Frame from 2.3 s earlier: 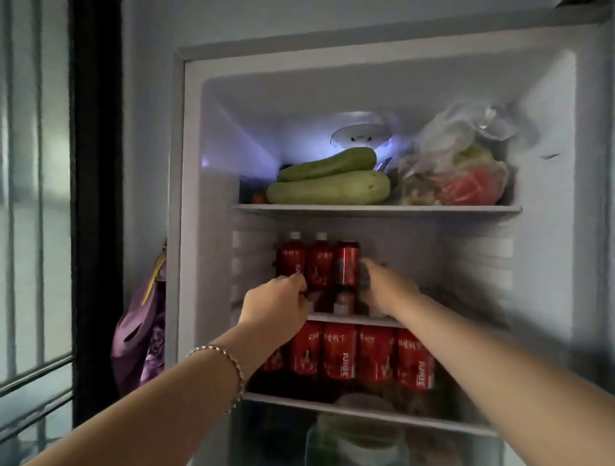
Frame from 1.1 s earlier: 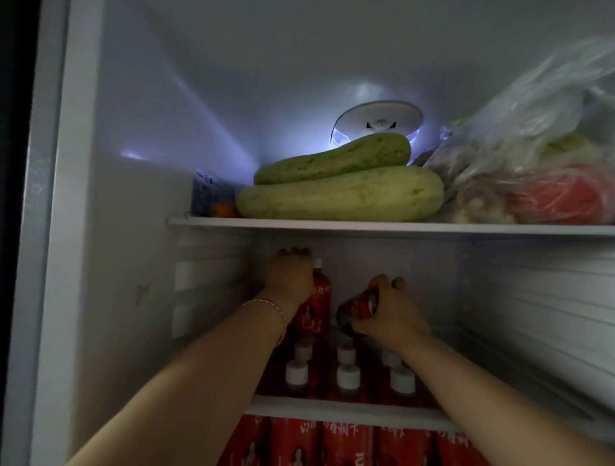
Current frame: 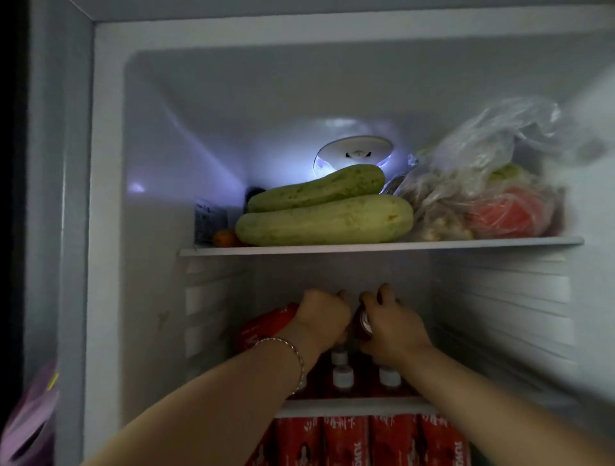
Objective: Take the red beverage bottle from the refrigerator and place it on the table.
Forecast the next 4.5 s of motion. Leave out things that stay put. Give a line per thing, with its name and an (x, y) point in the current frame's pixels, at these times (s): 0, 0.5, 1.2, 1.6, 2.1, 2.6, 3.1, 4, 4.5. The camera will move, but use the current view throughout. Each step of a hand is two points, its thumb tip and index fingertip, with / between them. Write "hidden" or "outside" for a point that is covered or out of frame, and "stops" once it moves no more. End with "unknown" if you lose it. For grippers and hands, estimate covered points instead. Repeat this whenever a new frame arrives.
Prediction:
red drink can: (363, 323) (407, 347) hidden hidden hidden hidden hidden hidden hidden
red bottle with white cap: (264, 329) (237, 338) hidden hidden hidden hidden hidden hidden hidden
red bottle with white cap: (327, 317) (356, 334) hidden hidden hidden hidden hidden hidden hidden
left hand: (338, 340)/(325, 317) (354, 310)/(330, 284) unknown
right hand: (353, 338)/(359, 293) (387, 387)/(391, 304) unknown

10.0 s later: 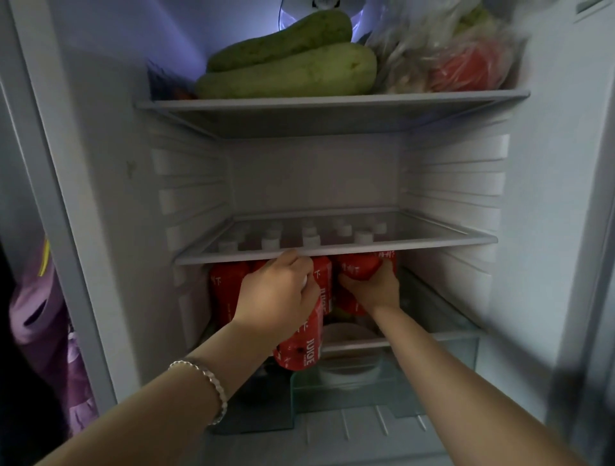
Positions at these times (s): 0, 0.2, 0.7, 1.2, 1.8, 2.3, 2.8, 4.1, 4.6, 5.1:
red bottle with white cap: (299, 334) (301, 334) (298, 358) (227, 462) (198, 456) (215, 452) outside hidden hidden hidden
red bottle with white cap: (363, 274) (390, 289) (353, 321) (297, 364) (281, 371) (296, 372) (253, 410) hidden hidden hidden
red bottle with white cap: (320, 274) (320, 274) (320, 274) (320, 274) (319, 288) (353, 314) (330, 342) hidden hidden hidden
left hand: (310, 272)/(306, 279) (310, 277)/(307, 284) (346, 295)/(320, 269) (309, 335)/(275, 325) (288, 339)/(258, 322) (304, 338)/(269, 329) (273, 360)/(241, 347) unknown
right hand: (338, 275)/(374, 257) (375, 265)/(406, 271) (317, 347)/(363, 273) (278, 415)/(266, 335) (293, 280)/(323, 252) (337, 260)/(351, 274) (289, 297)/(313, 281) unknown

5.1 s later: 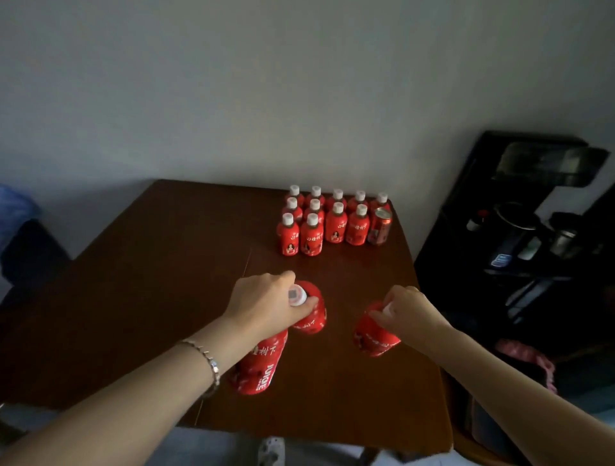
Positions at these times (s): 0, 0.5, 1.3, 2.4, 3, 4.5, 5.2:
red bottle with white cap: (260, 359) (257, 256) (284, 247) (362, 235) (363, 215) hidden hidden
red bottle with white cap: (307, 307) (291, 226) (312, 217) (383, 227) (383, 218) hidden hidden
red bottle with white cap: (377, 331) (338, 239) (333, 231) (333, 231) (333, 231) hidden hidden
left hand: (320, 291)/(291, 288) (304, 230)/(295, 224) (322, 239)/(306, 237) (353, 260)/(361, 227) (378, 228)/(372, 230) unknown
right hand: (367, 309)/(383, 299) (338, 229)/(347, 231) (339, 239)/(343, 244) (368, 245)/(387, 229) (398, 261)/(402, 266) unknown

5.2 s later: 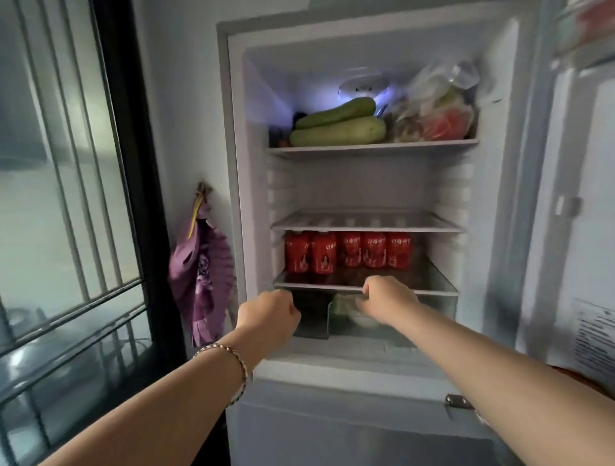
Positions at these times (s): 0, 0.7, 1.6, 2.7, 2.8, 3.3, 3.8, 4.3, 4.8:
red bottle with white cap: (324, 253) (323, 253) (287, 271) (300, 293) (302, 289) (306, 283) (310, 285) (308, 285) (265, 341)
red bottle with white cap: (298, 252) (298, 252) (302, 244) (341, 277) (342, 272) (343, 266) (349, 268) (347, 268) (306, 311)
red bottle with white cap: (400, 250) (400, 250) (400, 250) (400, 250) (399, 252) (403, 257) (398, 273) (399, 279) (353, 320)
left hand: (292, 301)/(289, 309) (302, 258)/(306, 257) (305, 235)/(295, 243) (348, 255)/(331, 257) (347, 250)/(331, 253) (350, 244)/(334, 247) (356, 246)/(342, 248) (353, 246)/(340, 248) (319, 285)/(298, 282)
right hand: (356, 299)/(364, 299) (309, 254)/(333, 239) (302, 249)/(307, 240) (358, 255)/(364, 253) (383, 254)/(390, 254) (381, 254)/(413, 248) (378, 236)/(398, 238) (380, 241)/(401, 243) (329, 289)/(337, 288)

